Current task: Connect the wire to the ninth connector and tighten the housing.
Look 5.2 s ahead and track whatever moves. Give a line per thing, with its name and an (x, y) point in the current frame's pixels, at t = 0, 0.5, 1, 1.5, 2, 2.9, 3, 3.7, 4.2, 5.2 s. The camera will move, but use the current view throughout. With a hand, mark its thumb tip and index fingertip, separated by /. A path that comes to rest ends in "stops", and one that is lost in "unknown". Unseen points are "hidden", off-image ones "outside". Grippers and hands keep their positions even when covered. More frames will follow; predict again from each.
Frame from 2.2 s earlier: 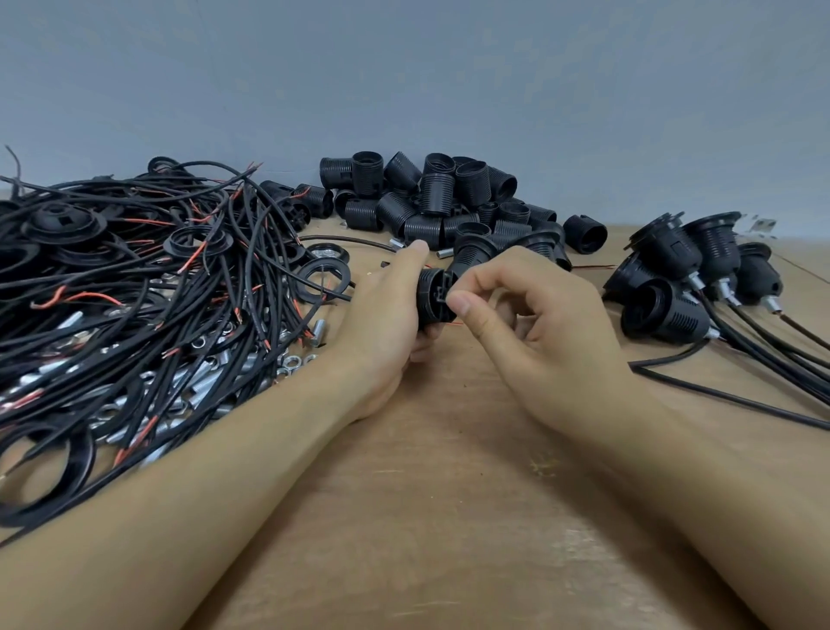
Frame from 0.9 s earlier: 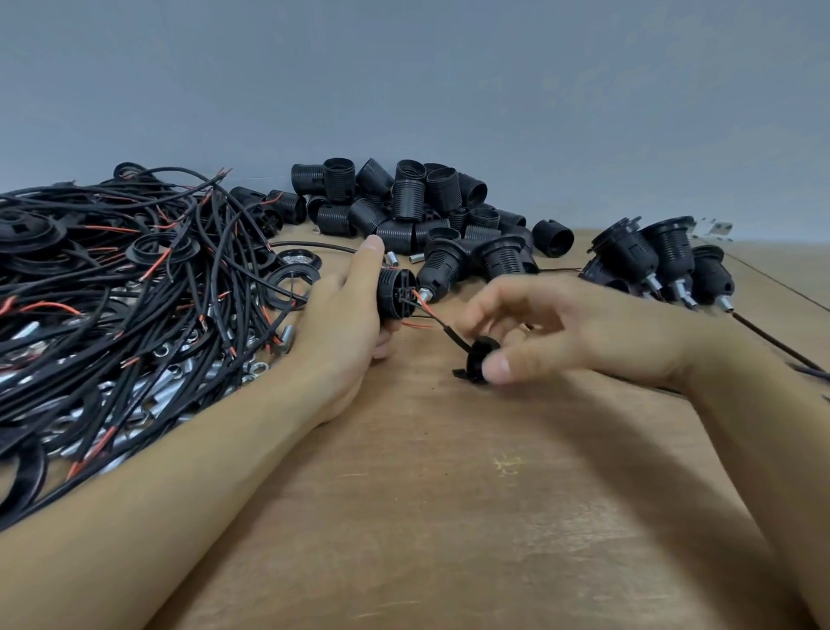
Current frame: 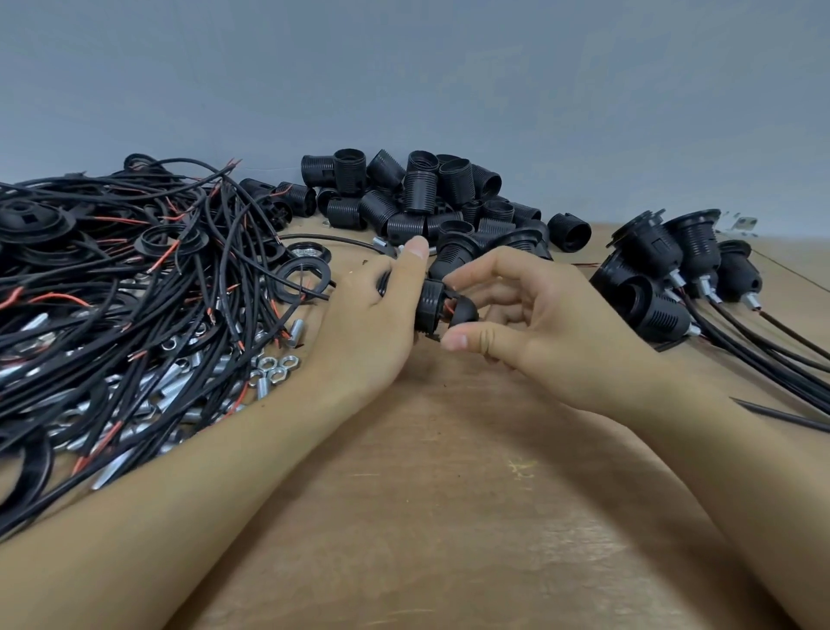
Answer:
black threaded socket housing: (427, 305) (419, 296) (420, 297) (419, 301) (420, 313) (401, 345) (402, 349) (400, 355) (411, 336) (429, 294)
black socket cap with metal stem: (462, 310) (458, 295) (460, 293) (465, 302) (454, 308) (449, 336) (447, 341) (437, 347) (449, 329) (471, 295)
black two-core cable: (776, 414) (737, 403) (733, 405) (807, 428) (775, 419) (774, 421) (761, 415) (707, 399) (718, 397) (773, 412)
black socket shade ring: (302, 279) (302, 279) (302, 279) (302, 279) (302, 279) (302, 279) (302, 279) (302, 279) (302, 279) (330, 199)
left hand: (422, 234)/(405, 303) (412, 232)/(400, 306) (414, 237)/(407, 308) (406, 252)/(423, 322) (416, 248)/(435, 318) (337, 202)/(474, 289) (339, 204)/(471, 294) (334, 216)/(451, 290) (378, 224)/(406, 273) (351, 212)/(327, 162)
right hand: (440, 341)/(447, 286) (437, 322)/(441, 267) (440, 313)/(436, 261) (474, 296)/(456, 276) (450, 324)/(429, 282) (439, 364)/(412, 351) (439, 373)/(408, 352) (410, 380)/(400, 358) (427, 353)/(412, 327) (443, 313)/(440, 294)

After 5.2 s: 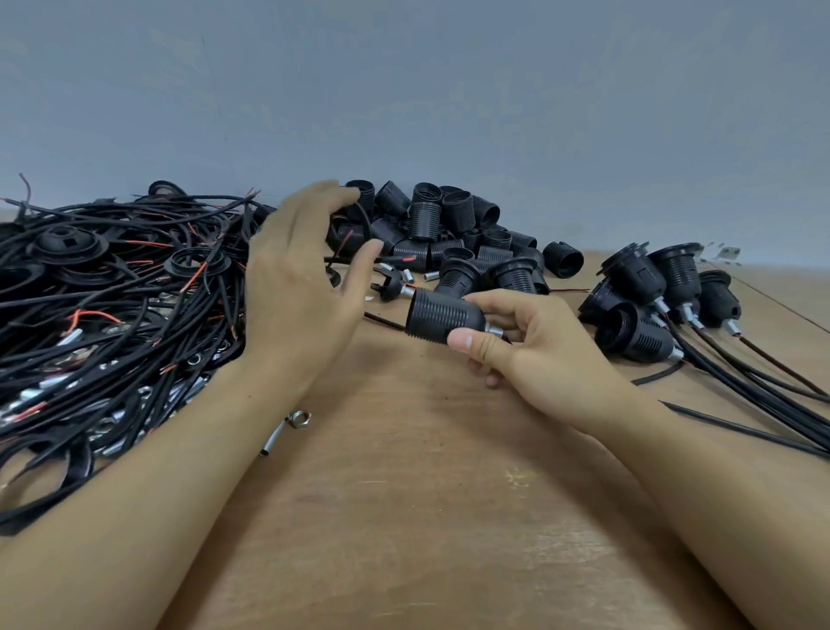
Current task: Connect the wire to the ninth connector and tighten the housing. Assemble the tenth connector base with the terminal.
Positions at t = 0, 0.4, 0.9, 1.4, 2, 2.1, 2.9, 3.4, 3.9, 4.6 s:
black threaded socket housing: (434, 317) (467, 279) (462, 307) (462, 307) (463, 314) (461, 312) (463, 318) (620, 236) (566, 289) hidden
black socket cap with metal stem: (472, 318) (499, 289) (498, 310) (498, 304) (497, 307) (496, 307) (496, 312) (642, 252) (577, 301) hidden
black two-core cable: (739, 427) (761, 429) (782, 437) (792, 439) (782, 437) (778, 438) (779, 439) (810, 417) (810, 450) hidden
black socket shade ring: (348, 231) (437, 273) (432, 303) (436, 302) (439, 312) (438, 309) (439, 317) (608, 228) (561, 279) hidden
left hand: (366, 243)/(346, 198) (438, 280)/(434, 238) (431, 289)/(436, 269) (389, 270)/(407, 249) (354, 225)/(393, 251) (384, 244)/(416, 250) (417, 266)/(445, 272) (420, 300)/(428, 305) (368, 325)/(373, 315) (300, 301)/(307, 288)
right hand: (447, 334)/(444, 317) (467, 306)/(475, 270) (469, 327)/(471, 304) (477, 311)/(471, 309) (476, 315)/(470, 312) (478, 314)/(469, 313) (474, 318)/(465, 311) (609, 245)/(641, 226) (553, 304)/(596, 285) (429, 247)/(427, 262)

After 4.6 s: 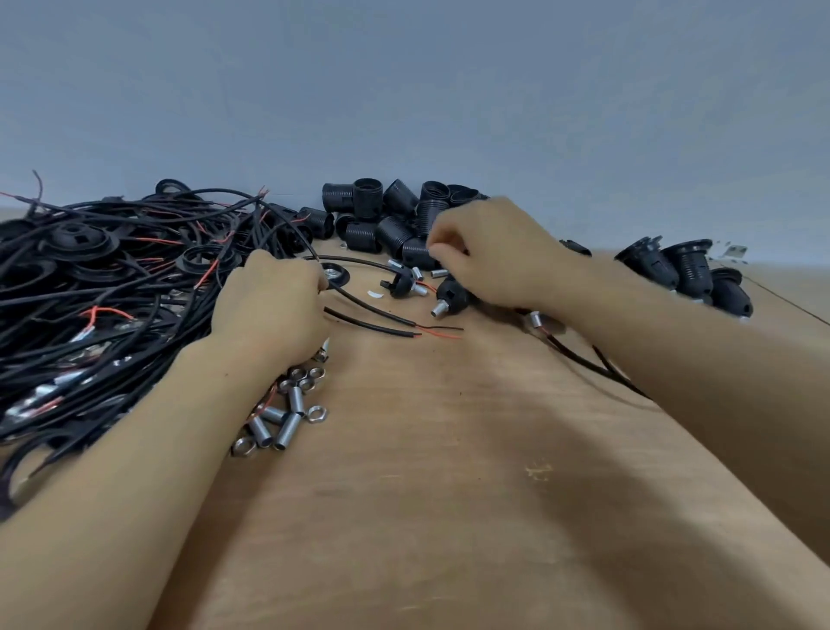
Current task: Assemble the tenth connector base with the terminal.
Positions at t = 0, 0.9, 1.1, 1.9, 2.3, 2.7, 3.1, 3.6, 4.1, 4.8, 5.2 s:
silver threaded tube: hidden hidden hidden (486, 310) (485, 306) (485, 315) (481, 319) (483, 318) (485, 328) (496, 310) (491, 313)
silver hex nut: hidden hidden hidden (429, 317) (470, 307) (468, 311) (467, 315) (473, 315) (470, 329) (484, 307) (485, 310)
left hand: (311, 299)/(318, 286) (333, 391)/(326, 360) (337, 380)/(330, 359) (435, 329)/(428, 320) (475, 316)/(469, 311) (459, 315)/(466, 313) (458, 317)/(469, 320) (464, 318)/(472, 307) (469, 329)/(483, 307) (422, 310)/(455, 253) (454, 304)/(466, 262)
right hand: (441, 244)/(438, 259) (430, 240)/(417, 248) (454, 226)/(445, 227) (502, 323)/(500, 309) (498, 319)/(496, 306) (495, 327)/(494, 309) (490, 333)/(487, 316) (492, 332)/(491, 316) (500, 307)/(481, 345) (506, 296)/(495, 325) (505, 297)/(492, 328)

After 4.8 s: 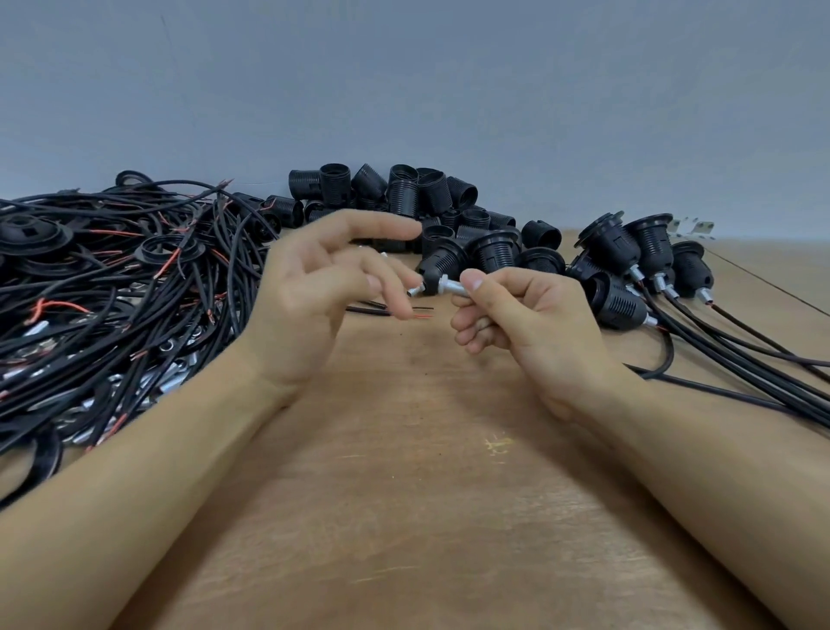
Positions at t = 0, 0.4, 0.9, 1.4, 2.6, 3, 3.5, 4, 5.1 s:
silver threaded tube: (455, 287) (451, 290) (453, 291) (449, 298) (451, 300) stops
silver hex nut: (444, 284) (445, 288) (452, 290) (447, 296) (450, 300) stops
tangled pile of black cables: (126, 309) (126, 309) (126, 309) (126, 309) (45, 328) (48, 325) (49, 318) (43, 323) (37, 318)
left hand: (377, 288)/(410, 230) (405, 279)/(423, 240) (365, 219)/(411, 225) (367, 292)/(374, 241) (166, 252)/(141, 233) (203, 262)/(207, 258) (201, 267)/(205, 246) (248, 271)/(221, 282) (174, 269)/(187, 259)
right hand: (465, 273)/(455, 302) (464, 274)/(453, 306) (466, 276)/(455, 307) (461, 280)/(452, 313) stops

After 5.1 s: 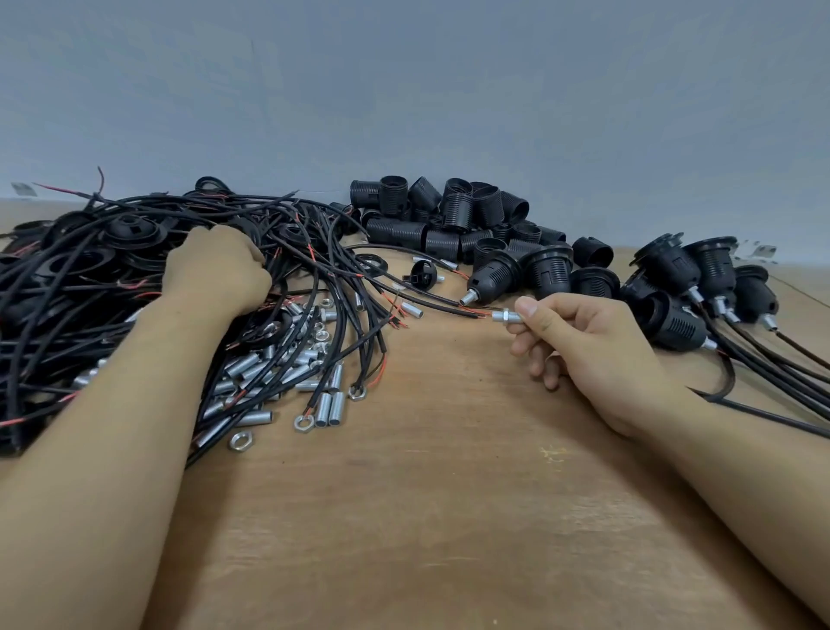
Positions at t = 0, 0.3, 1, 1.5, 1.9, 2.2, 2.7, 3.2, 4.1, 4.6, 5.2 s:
tangled pile of black cables: (153, 305) (136, 302) (130, 296) (94, 305) (94, 306) (103, 300) (104, 306) (100, 303) (120, 297) stops
left hand: (250, 267)/(259, 259) (260, 266)/(276, 270) (287, 290)/(299, 246) (225, 280)/(179, 257) (213, 268)/(178, 235) (201, 269)/(181, 245) (216, 257)/(185, 245) (255, 252)/(221, 256) (249, 266)/(247, 248) (243, 236)/(225, 209) (255, 244)/(199, 211)
right hand: (518, 296)/(508, 327) (522, 296)/(508, 326) (526, 295)/(510, 321) (533, 297)/(520, 330) (530, 299)/(520, 328) (529, 300)/(520, 329) (530, 304)/(525, 334) (529, 306)/(524, 335) (524, 305)/(519, 334) stops

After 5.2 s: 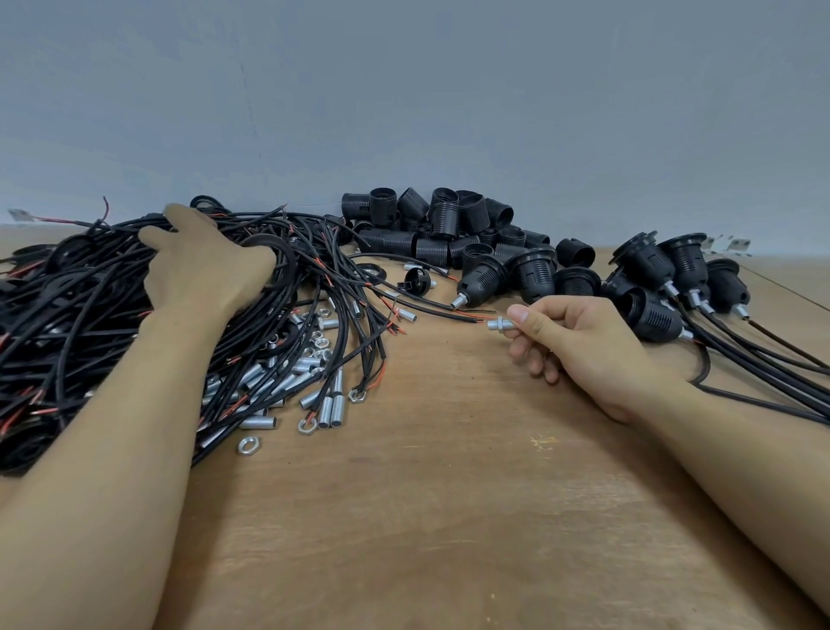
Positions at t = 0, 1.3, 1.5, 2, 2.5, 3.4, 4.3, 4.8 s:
silver threaded tube: (501, 323) (500, 324) (500, 325) (501, 310) (497, 303) (508, 302) (505, 310) (503, 307)
silver hex nut: (501, 323) (500, 324) (500, 325) (501, 310) (500, 303) (509, 302) (506, 309) (501, 307)
black domed socket cap: hidden hidden hidden (468, 291) (478, 297) (491, 296) (483, 318) (476, 307)
tangled pile of black cables: (136, 312) (178, 310) (208, 320) stops
left hand: (253, 259)/(197, 230) (295, 240)/(278, 211) (286, 200)/(294, 191) (501, 299)/(488, 303) (487, 313)/(491, 274) (500, 311)/(500, 276) (484, 289)/(507, 313) (482, 276)/(504, 318)
right hand: (508, 306)/(505, 333) (508, 307)/(506, 333) (508, 306)/(505, 332) (511, 310)/(500, 309) (506, 314)/(504, 302) (516, 285)/(523, 296) (513, 301)/(513, 311) (513, 305)/(507, 301)

